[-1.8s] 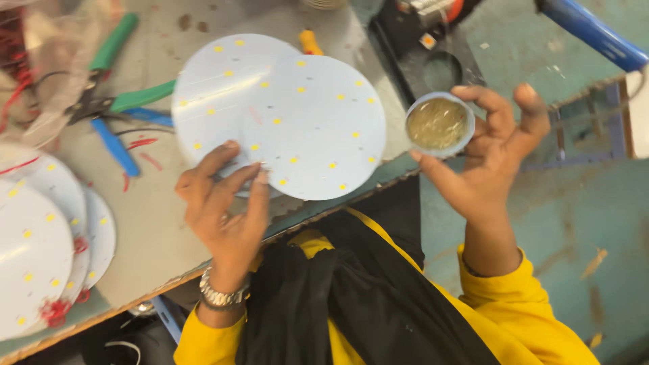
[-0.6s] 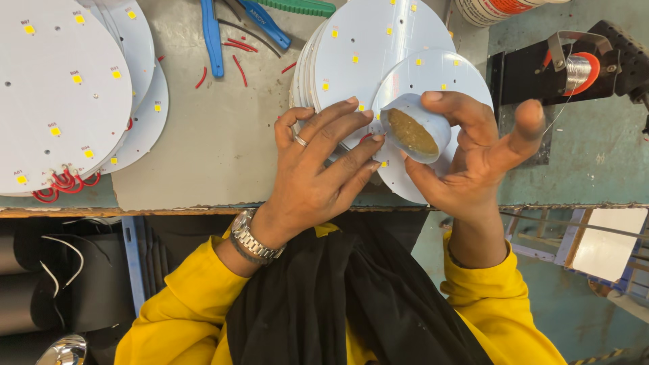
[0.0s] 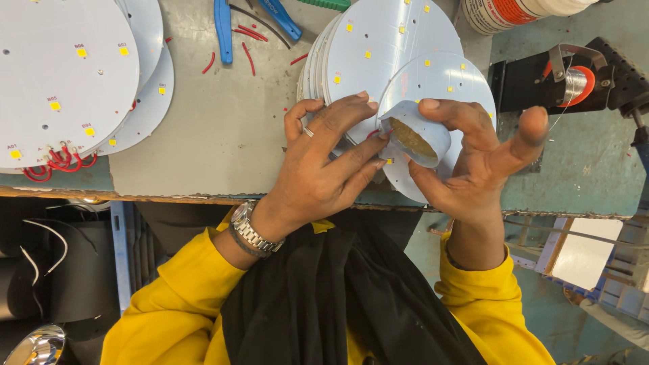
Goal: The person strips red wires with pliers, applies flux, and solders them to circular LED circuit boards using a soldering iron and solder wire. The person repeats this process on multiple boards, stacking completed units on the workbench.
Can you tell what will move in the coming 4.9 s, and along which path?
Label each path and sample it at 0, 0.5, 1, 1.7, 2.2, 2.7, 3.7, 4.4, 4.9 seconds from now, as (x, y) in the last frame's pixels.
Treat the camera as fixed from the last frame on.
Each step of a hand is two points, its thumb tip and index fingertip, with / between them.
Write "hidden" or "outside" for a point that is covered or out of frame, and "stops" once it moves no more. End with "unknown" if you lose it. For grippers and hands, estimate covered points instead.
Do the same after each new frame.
small blue-grey flux cup: (416, 134) (416, 141) (414, 134) (535, 165) (499, 160) stops
short red jumper wire: (371, 134) (371, 134) (373, 133) (378, 137) (360, 138) (354, 137) (358, 144) stops
left hand: (379, 165)/(383, 140) (381, 169)/(382, 141) (380, 170)/(383, 143) (370, 153)/(370, 138) (359, 148)/(355, 137) (348, 145)/(347, 133) (348, 147)/(348, 144) (336, 158)/(352, 136) (346, 160)/(358, 135)
right hand: (408, 152)/(532, 114) (407, 154)/(522, 119) (408, 151)/(525, 106) (496, 181)/(594, 190) (462, 179)/(516, 172) (381, 191)/(394, 172) (382, 189)/(398, 172) stops

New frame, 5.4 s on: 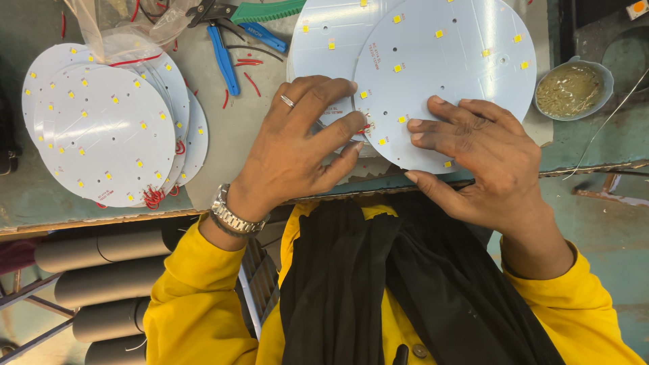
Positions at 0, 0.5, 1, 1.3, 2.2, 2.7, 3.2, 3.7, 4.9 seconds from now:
blue-handled soldering iron: hidden hidden hidden hidden hidden outside outside (635, 213) (632, 201)
short red jumper wire: (363, 129) (357, 130) (361, 129) (363, 129) (350, 134) (341, 135) (341, 136) (351, 135) (358, 135)
left hand: (357, 146)/(361, 119) (359, 148)/(358, 121) (360, 146)/(362, 122) (360, 146)/(360, 122) (347, 146)/(354, 128) (343, 147)/(343, 126) (343, 149)/(342, 131) (351, 148)/(351, 131) (355, 147)/(355, 130)
right hand: (408, 166)/(423, 139) (410, 164)/(422, 138) (413, 163)/(424, 137) (412, 165)/(423, 138) outside outside outside (629, 201)/outside (635, 187)/outside

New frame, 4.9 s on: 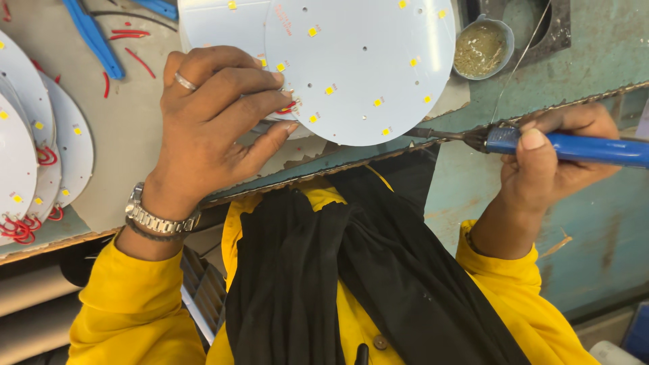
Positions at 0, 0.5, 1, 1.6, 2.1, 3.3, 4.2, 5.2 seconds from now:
blue-handled soldering iron: (537, 143) (566, 159) (511, 72) (477, 72) (484, 70) (486, 54) (489, 61) (498, 61)
short red jumper wire: (286, 107) (296, 103) (304, 97) stops
left hand: (286, 122)/(282, 101) (291, 122)/(286, 97) (298, 118)/(296, 92) (302, 118)/(297, 90) stops
right hand: (539, 129)/(549, 131) (601, 170)/(602, 150) (568, 67)/(560, 67) (514, 58)/(533, 49) (516, 54)/(539, 47) (533, 34)/(543, 32) (539, 40)/(541, 43) (556, 36)/(549, 45)

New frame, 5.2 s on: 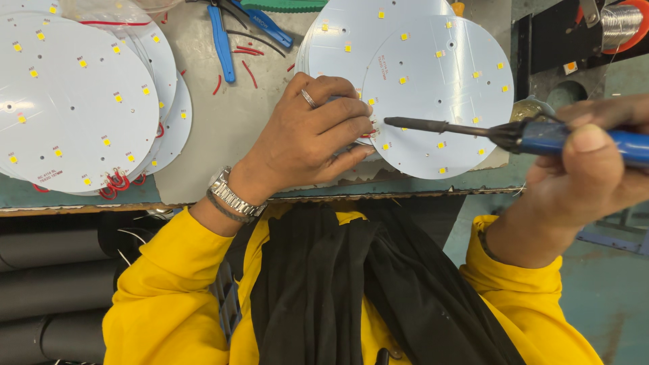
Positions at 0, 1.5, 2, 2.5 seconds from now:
round white LED board: (438, 98) (456, 89) (92, 101) (132, 94)
short red jumper wire: (367, 134) (371, 94) (227, 133) (115, 164)
left hand: (368, 151)/(367, 130) (396, 144)/(421, 133) (75, 121)/(73, 108) (329, 137)/(307, 94)

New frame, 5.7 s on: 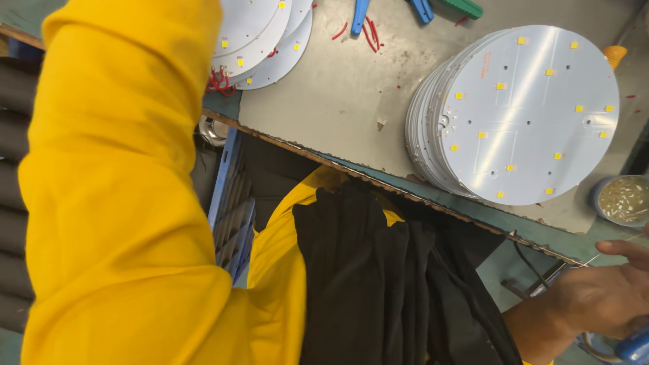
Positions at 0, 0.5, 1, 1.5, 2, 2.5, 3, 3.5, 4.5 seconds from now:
blue-handled soldering iron: (631, 350) outside outside hidden hidden hidden hidden hidden hidden
red wire length: hidden hidden (309, 3) (328, 80) (334, 132) (305, 140) (299, 146) (372, 177) (359, 186)
green-handled wire strippers: (458, 6) (458, 6) (458, 6) (458, 6) (450, 72) (442, 139) (433, 208) (400, 211) (387, 221)

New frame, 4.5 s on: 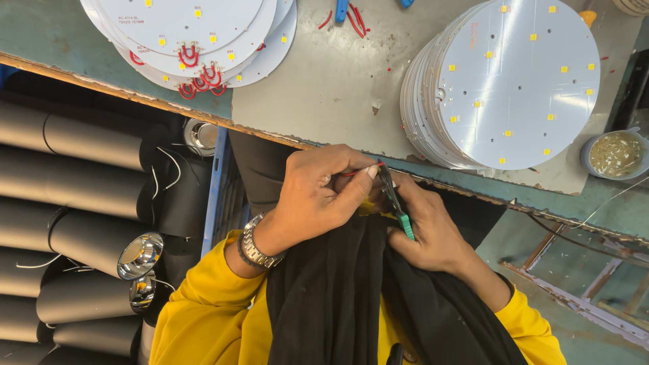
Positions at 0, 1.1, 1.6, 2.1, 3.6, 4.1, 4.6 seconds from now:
red wire length: (367, 168) (312, 147) (321, 139) (312, 142) (293, 149) (265, 144) (270, 150)
green-handled wire strippers: (396, 203) (310, 93) stops
blue-handled wire cutters: (370, 6) (370, 6) hidden hidden (329, 170) (322, 77) hidden
left hand: (371, 169)/(372, 165) (307, 149)/(306, 140) (321, 145)/(315, 135) (310, 146)/(305, 139) (289, 152)/(286, 147) (259, 149)/(261, 144) (262, 152)/(264, 149)
right hand: (398, 230)/(377, 175) (316, 113)/(323, 52) unknown

